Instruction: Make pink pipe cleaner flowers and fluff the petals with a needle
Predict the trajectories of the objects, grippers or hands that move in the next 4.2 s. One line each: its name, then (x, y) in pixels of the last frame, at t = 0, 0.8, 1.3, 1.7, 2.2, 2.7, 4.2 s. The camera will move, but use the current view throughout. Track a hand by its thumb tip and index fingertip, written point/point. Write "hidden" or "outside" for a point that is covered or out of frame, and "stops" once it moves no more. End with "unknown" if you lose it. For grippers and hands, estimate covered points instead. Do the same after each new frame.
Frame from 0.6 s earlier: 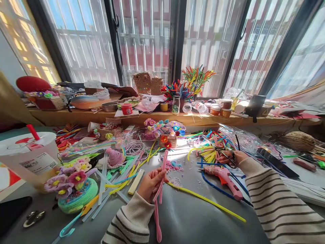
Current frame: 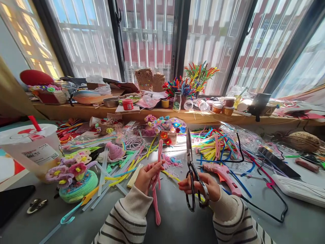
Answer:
bunch of pink pipe cleaners: (157, 175) (152, 174) (162, 180) (163, 185) (163, 185) (164, 184) (156, 179)
large black scissors: (192, 169) (184, 183) (189, 172) (186, 175) (188, 174) (191, 174) (225, 160)
left hand: (162, 163)/(165, 163) (157, 161)/(159, 165) (172, 172)/(173, 177) (176, 179)/(179, 181) (175, 179)/(179, 181) (173, 178)/(177, 182) (154, 160)/(155, 162)
right hand: (195, 182)/(189, 184) (203, 194)/(196, 213) (208, 185)/(193, 199) (201, 193)/(185, 198) (203, 191)/(193, 199) (193, 186)/(195, 197) (183, 177)/(185, 178)

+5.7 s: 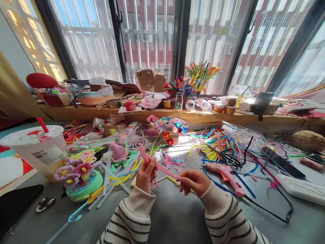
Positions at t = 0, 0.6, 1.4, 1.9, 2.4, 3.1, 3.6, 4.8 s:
bunch of pink pipe cleaners: (156, 167) (158, 163) (159, 163) (159, 162) (158, 160) (158, 159) (150, 158) (149, 160)
large black scissors: (227, 159) (227, 159) (227, 159) (227, 159) (226, 157) (233, 155) (205, 162) (193, 171)
left hand: (157, 159)/(154, 164) (157, 160)/(156, 162) (158, 160)/(158, 165) (157, 159)/(157, 160) (160, 161)/(161, 158) (159, 161)/(160, 156) (152, 158)/(153, 153) (152, 158)/(149, 158)
right hand: (179, 178)/(178, 182) (188, 162)/(188, 171) (195, 160)/(195, 165) (192, 162)/(193, 168) (232, 163)/(231, 159) (232, 153)/(234, 154) (213, 162)/(206, 172) (212, 184)/(199, 193)

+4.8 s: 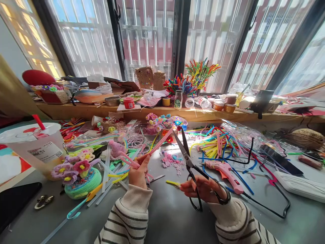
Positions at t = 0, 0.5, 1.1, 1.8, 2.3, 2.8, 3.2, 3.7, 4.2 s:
bunch of pink pipe cleaners: (147, 157) (150, 158) (162, 164) (165, 165) (171, 170) (169, 162) (168, 161) (167, 160) (165, 160)
large black scissors: (192, 167) (194, 165) (205, 161) (204, 161) (209, 158) (209, 159) (208, 162) (204, 164) (202, 160)
left hand: (150, 156)/(148, 155) (154, 157)/(152, 157) (167, 164)/(168, 163) (168, 165)/(170, 166) (173, 171)/(174, 176) (166, 164)/(166, 168) (166, 163)/(166, 167) (165, 163)/(165, 167) (163, 161)/(164, 166)
right hand: (211, 180)/(198, 190) (210, 176)/(198, 186) (220, 176)/(202, 180) (226, 184)/(200, 180) (236, 178)/(206, 177) (220, 179)/(205, 179) (217, 183)/(205, 181) (216, 190)/(198, 184) (215, 175)/(198, 173)

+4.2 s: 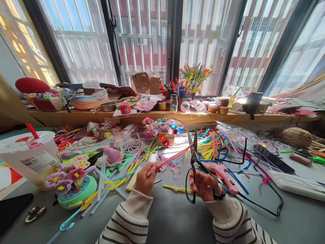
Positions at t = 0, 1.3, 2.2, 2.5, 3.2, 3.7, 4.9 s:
bunch of pink pipe cleaners: (161, 165) (153, 160) (157, 166) (156, 167) (160, 169) (157, 169) (150, 169)
large black scissors: (196, 164) (211, 152) (218, 156) stops
left hand: (159, 166)/(161, 171) (149, 162)/(152, 167) (156, 165)/(158, 172) (158, 165)/(161, 166) (165, 168)/(168, 179) (162, 167)/(167, 175) (158, 166)/(159, 168)
right hand: (209, 177)/(194, 176) (216, 159)/(213, 154) (182, 161)/(176, 157) (177, 157)/(173, 162) (173, 160)/(164, 165) (172, 163)/(171, 167) (177, 160)/(175, 163)

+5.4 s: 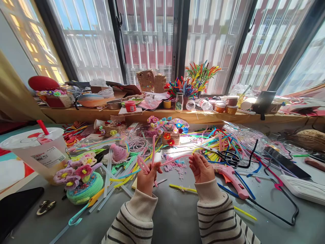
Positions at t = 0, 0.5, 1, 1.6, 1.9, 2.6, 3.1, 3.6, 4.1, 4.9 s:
bunch of pink pipe cleaners: (154, 166) (155, 165) (155, 166) (156, 167) (156, 168) (161, 168) (160, 168) (157, 170) stops
left hand: (159, 162)/(160, 171) (160, 162)/(160, 173) (161, 163)/(160, 173) (163, 164)/(163, 169) (166, 167)/(166, 166) (170, 169)/(169, 164) (170, 168)/(169, 168) (165, 165)/(165, 172) (162, 163)/(163, 170) (162, 163)/(162, 171)
right hand: (196, 156)/(195, 154) (201, 155)/(199, 154) (199, 156)/(195, 157) (192, 159)/(190, 161) (182, 162)/(181, 166) (173, 171)/(174, 175) (173, 172)/(172, 175) (171, 172)/(171, 174) (172, 172)/(174, 164) (172, 173)/(169, 169)

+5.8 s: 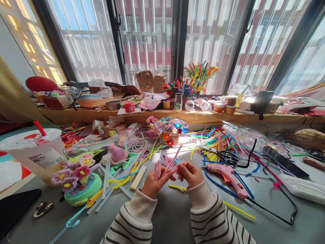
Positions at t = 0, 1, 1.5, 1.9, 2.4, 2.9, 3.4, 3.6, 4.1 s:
bunch of pink pipe cleaners: (162, 172) (160, 171) (159, 172) (158, 170) (156, 171) (156, 171) (154, 172) stops
left hand: (173, 172)/(175, 176) (168, 169)/(165, 174) (167, 167)/(167, 173) (167, 167)/(159, 173) (171, 172)/(161, 173) (172, 173)/(160, 174) (169, 170)/(158, 175) (170, 171)/(157, 175) (167, 169)/(156, 174)
right hand: (180, 164)/(180, 169) (194, 158)/(191, 159) (190, 160)/(189, 162) (188, 159)/(188, 162) (184, 162)/(185, 166) (193, 159)/(188, 160) (186, 161)/(184, 161) (184, 162)/(183, 162) (174, 171)/(173, 171)

